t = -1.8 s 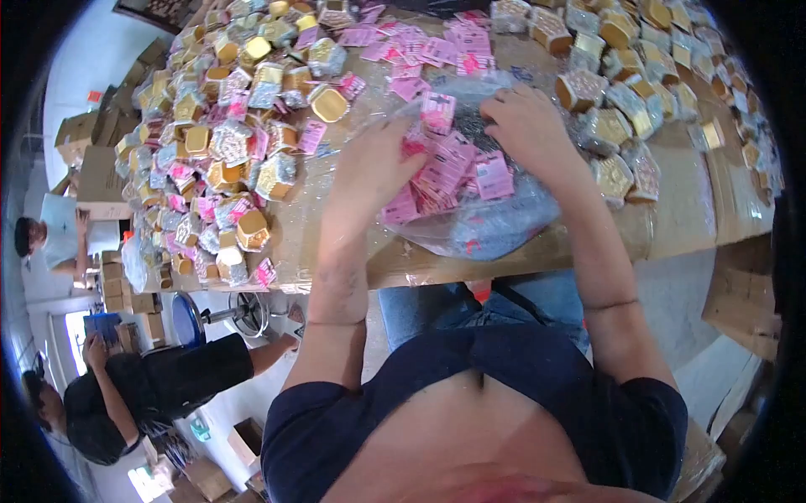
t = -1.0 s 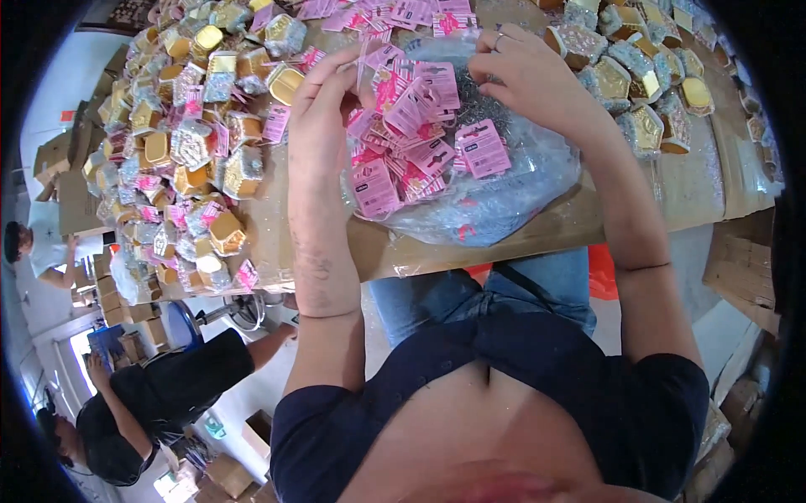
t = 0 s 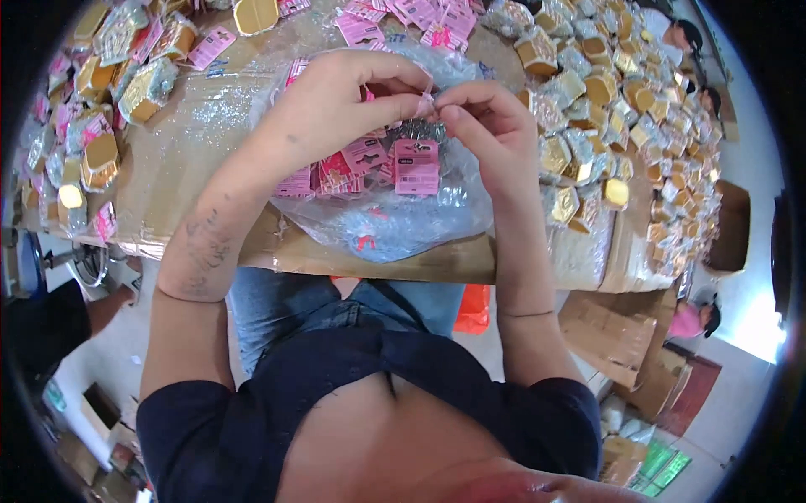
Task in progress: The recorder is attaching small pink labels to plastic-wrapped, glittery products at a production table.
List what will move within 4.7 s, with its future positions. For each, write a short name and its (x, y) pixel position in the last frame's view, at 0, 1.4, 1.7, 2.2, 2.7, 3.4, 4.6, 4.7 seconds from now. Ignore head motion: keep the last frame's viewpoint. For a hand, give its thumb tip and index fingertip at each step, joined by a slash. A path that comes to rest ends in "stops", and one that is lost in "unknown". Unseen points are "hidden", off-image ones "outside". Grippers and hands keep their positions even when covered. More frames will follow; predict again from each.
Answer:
pink label with string: (422, 106) (405, 178) (403, 174) (431, 161) (411, 199) (383, 155) (366, 136) (366, 135)
glittery gold house ornament: (536, 50) (536, 50) (536, 50) (536, 50) (536, 50) (546, 109) (487, 94) (487, 94)
left hand: (414, 109)/(424, 89) (430, 134)/(440, 118) (426, 138)/(423, 130) (424, 142)/(422, 137) (422, 166)/(426, 167) (419, 117)/(425, 109) stops
right hand: (446, 116)/(441, 100) (445, 121)/(421, 123) (440, 125)/(426, 135) (450, 139)/(449, 117) (441, 172)/(440, 161) (511, 111)/(524, 83) (537, 87)/(468, 64) (536, 87)/(468, 64)

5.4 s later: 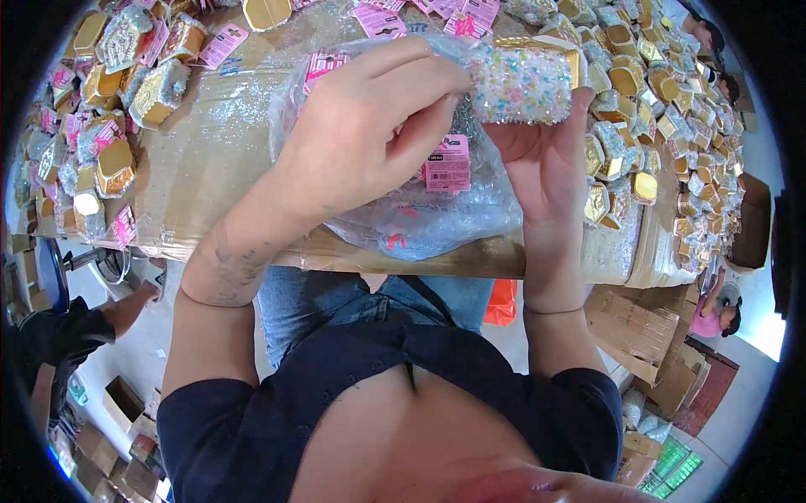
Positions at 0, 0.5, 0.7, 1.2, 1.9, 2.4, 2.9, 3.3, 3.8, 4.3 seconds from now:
pink label with string: hidden hidden hidden hidden (398, 114) (371, 118) hidden hidden hidden hidden
glittery gold house ornament: (525, 82) (522, 82) (516, 78) (505, 77) (517, 84) outside hidden hidden hidden hidden
pink label with string: hidden hidden hidden hidden hidden hidden hidden hidden (451, 150) (470, 57)
left hand: (439, 98)/(458, 88) (440, 102)/(445, 95) (443, 107)/(448, 99) (442, 97)/(443, 88) (454, 115)/(457, 76) (361, 13)/outside (397, 103)/(401, 54) (418, 156)/(438, 117) (443, 171)/(455, 104) (462, 77)/(481, 14)
right hand: (586, 93)/(526, 53) (580, 95)/(554, 51) (568, 79)/(523, 49) (561, 76)/(497, 54) (574, 91)/(545, 52) (536, 83)/(514, 56) (475, 111)/(477, 95) (475, 105)/(476, 93) (496, 92)/(498, 88) (508, 92)/(498, 83)

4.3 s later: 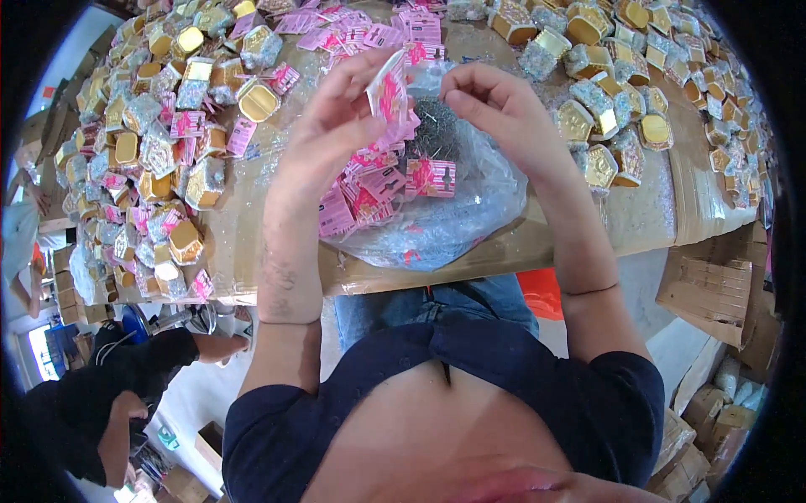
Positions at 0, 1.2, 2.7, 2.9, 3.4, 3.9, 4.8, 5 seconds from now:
pink label with string: (389, 96) (374, 81) (377, 215) (372, 216) (394, 214) (393, 208) hidden hidden
glittery gold house ornament: (573, 121) (573, 121) (573, 121) (573, 121) (573, 121) (573, 121) (414, 72) (422, 75)
left hand: (382, 117)/(387, 54) (398, 117)/(320, 36) (420, 151)/(425, 162) (439, 159)/(444, 170) (434, 157)/(439, 161) (408, 133)/(414, 139) (393, 135)/(388, 135) (399, 142)/(393, 139)
right hand: (447, 103)/(440, 98) (445, 118)/(438, 126) (428, 165)/(428, 142) (430, 156)/(437, 144) (433, 147)/(446, 143) (569, 151)/(564, 95) (418, 115)/(430, 24) (421, 120)/(442, 26)

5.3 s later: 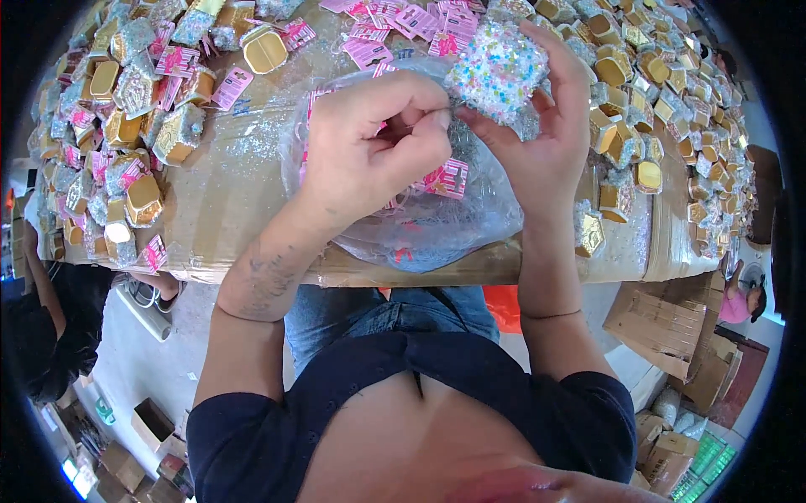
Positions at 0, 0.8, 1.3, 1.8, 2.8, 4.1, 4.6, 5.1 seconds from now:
glittery gold house ornament: (499, 70) (496, 69) (497, 71) (494, 71) (483, 78) (493, 82) (481, 85) (462, 91)
left hand: (438, 122)/(434, 115) (443, 129)/(439, 122) (442, 123)/(432, 114) (425, 118)/(436, 106) (433, 125)/(445, 112) (424, 120)/(439, 103) (417, 113)/(425, 95) (440, 124)/(435, 115)
right hand: (461, 112)/(529, 30) (458, 114)/(523, 37) (474, 96)/(524, 33) (469, 97)/(517, 32) (458, 123)/(499, 43) (457, 107)/(506, 39) (483, 115)/(505, 36) (483, 149)/(508, 42)

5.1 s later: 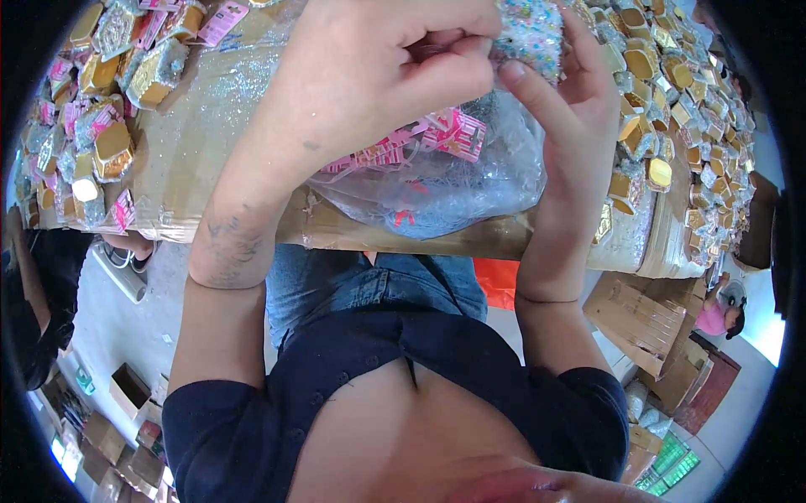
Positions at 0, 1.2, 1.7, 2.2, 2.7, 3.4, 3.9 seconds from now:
pink label with string: hidden (446, 94) outside hidden hidden hidden hidden
pink label with string: hidden hidden hidden (432, 61) outside (435, 16) (438, 49)
pink striped label: hidden hidden hidden hidden (412, 84) (350, 100) hidden
left hand: (494, 66)/(493, 53) (493, 49)/(484, 8) outside (425, 89)/(443, 37) outside outside/(416, 8) (411, 32)/(390, 23)
right hand: (533, 108)/(574, 1) (504, 69)/outside (501, 65)/(526, 26) (487, 93)/(494, 71) (472, 82)/(471, 69) (485, 69)/(489, 64) (517, 38)/(511, 34)

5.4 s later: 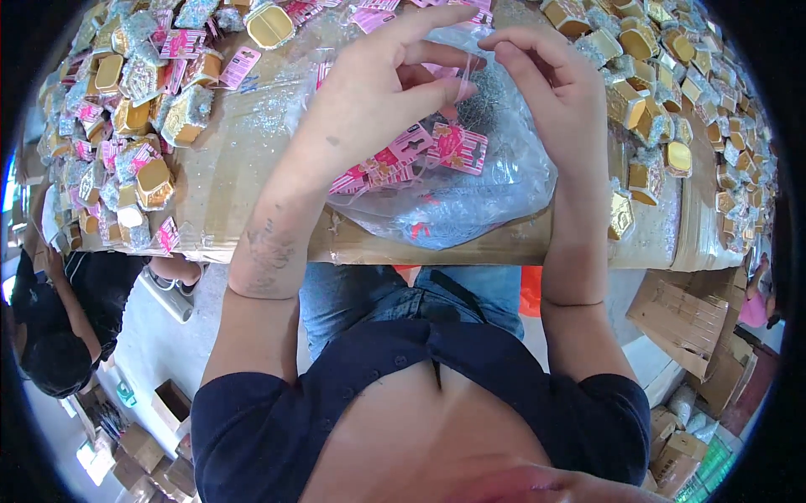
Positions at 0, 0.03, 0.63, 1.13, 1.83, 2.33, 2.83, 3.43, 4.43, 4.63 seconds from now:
pink label with string: (441, 75) (441, 76) (440, 65) (441, 69) (445, 89) (426, 124) (446, 135) (457, 195) (436, 127) (435, 95)
glittery gold house ornament: (598, 48) (598, 48) (598, 48) (598, 48) (598, 48) (598, 48) (598, 48) (598, 48) (545, 8) (516, 19)
left hand: (459, 75)/(460, 8) (464, 73)/(462, 7) (462, 73)/(461, 21) (448, 61)/(446, 5) (455, 58)/(453, 0) (457, 51)/(469, 72) (478, 101)/(481, 110) (497, 136)/(508, 135) (449, 40)/(460, 42) (455, 45)/(462, 43)
right hand: (502, 50)/(490, 42) (503, 51)/(490, 42) (519, 49)/(504, 30) (524, 80)/(544, 14) (488, 55)/(481, 41) (492, 73)/(477, 36) (487, 80)/(491, 70) (512, 127)/(523, 120) (576, 37)/outside (553, 47)/outside

